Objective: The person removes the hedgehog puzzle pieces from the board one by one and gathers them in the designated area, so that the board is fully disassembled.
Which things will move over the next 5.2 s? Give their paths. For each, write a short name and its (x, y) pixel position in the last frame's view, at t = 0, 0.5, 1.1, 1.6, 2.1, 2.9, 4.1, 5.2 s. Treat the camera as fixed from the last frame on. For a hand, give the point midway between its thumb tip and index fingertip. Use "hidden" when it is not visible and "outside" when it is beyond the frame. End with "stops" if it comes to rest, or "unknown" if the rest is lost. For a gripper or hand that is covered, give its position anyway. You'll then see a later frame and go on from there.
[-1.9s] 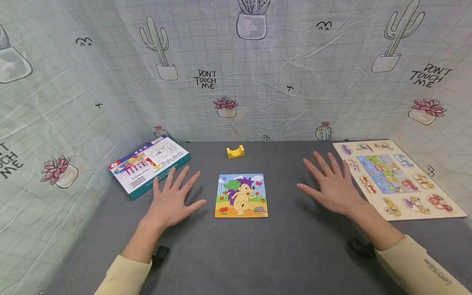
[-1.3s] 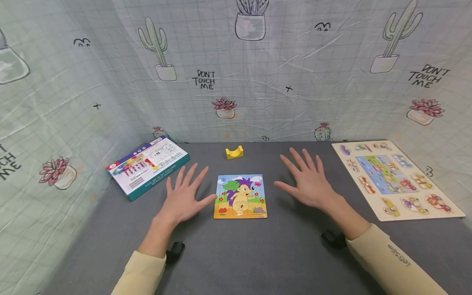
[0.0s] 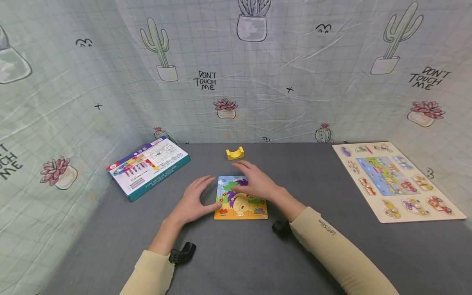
blue and green corner puzzle piece: (227, 184) (227, 184) (227, 184) (227, 184) (227, 183) (226, 182) (246, 172) (270, 170)
right hand: (230, 177) (225, 181) (224, 186) (224, 185) (223, 184) (223, 179) (242, 167) (267, 164)

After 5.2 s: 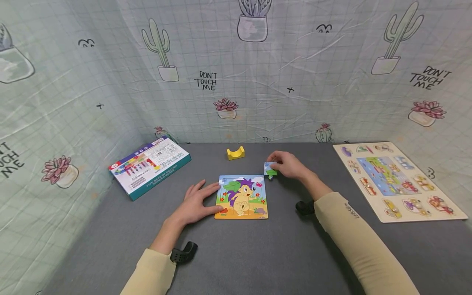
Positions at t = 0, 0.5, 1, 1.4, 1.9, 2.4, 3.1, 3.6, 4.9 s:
right hand: (268, 164) (269, 166) (270, 167) (269, 169) (270, 173) (270, 172) (259, 168) (247, 172) (238, 184)

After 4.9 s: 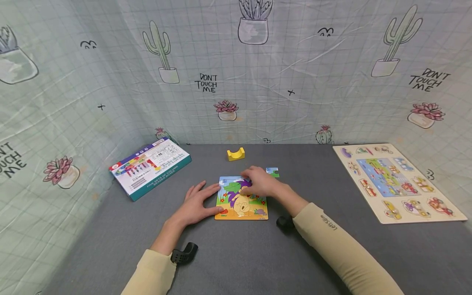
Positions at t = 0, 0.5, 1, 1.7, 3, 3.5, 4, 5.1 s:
green and purple edge puzzle piece: (241, 184) (241, 184) (241, 183) (240, 184) (240, 183) (240, 183) (241, 180) (267, 173)
right hand: (238, 185) (238, 186) (238, 186) (239, 182) (239, 180) (240, 180) (240, 178) (267, 170)

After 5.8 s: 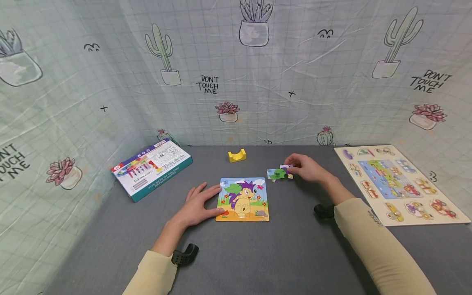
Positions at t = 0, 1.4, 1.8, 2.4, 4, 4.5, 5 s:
right hand: (285, 168) (289, 173) (290, 173) (288, 170) (251, 187) stops

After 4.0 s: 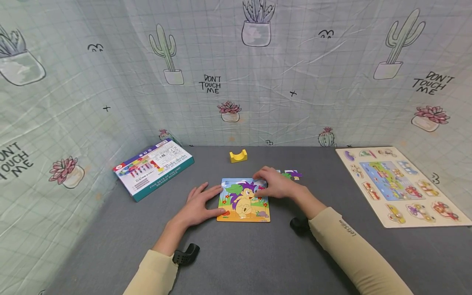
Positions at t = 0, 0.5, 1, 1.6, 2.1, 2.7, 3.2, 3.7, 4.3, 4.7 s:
blue corner puzzle piece with pink butterfly: (259, 185) (259, 185) (259, 185) (258, 184) (258, 180) (283, 173) (298, 171) (308, 172) stops
right hand: (252, 188) (253, 189) (253, 187) (254, 182) (257, 177) (282, 169) (296, 166) (307, 169) (307, 173) (306, 173)

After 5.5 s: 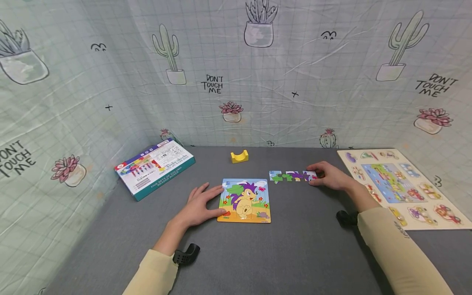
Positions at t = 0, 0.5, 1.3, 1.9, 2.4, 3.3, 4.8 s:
right hand: (307, 176) (307, 176) (298, 169) (269, 175) (242, 182) (230, 197) (230, 197)

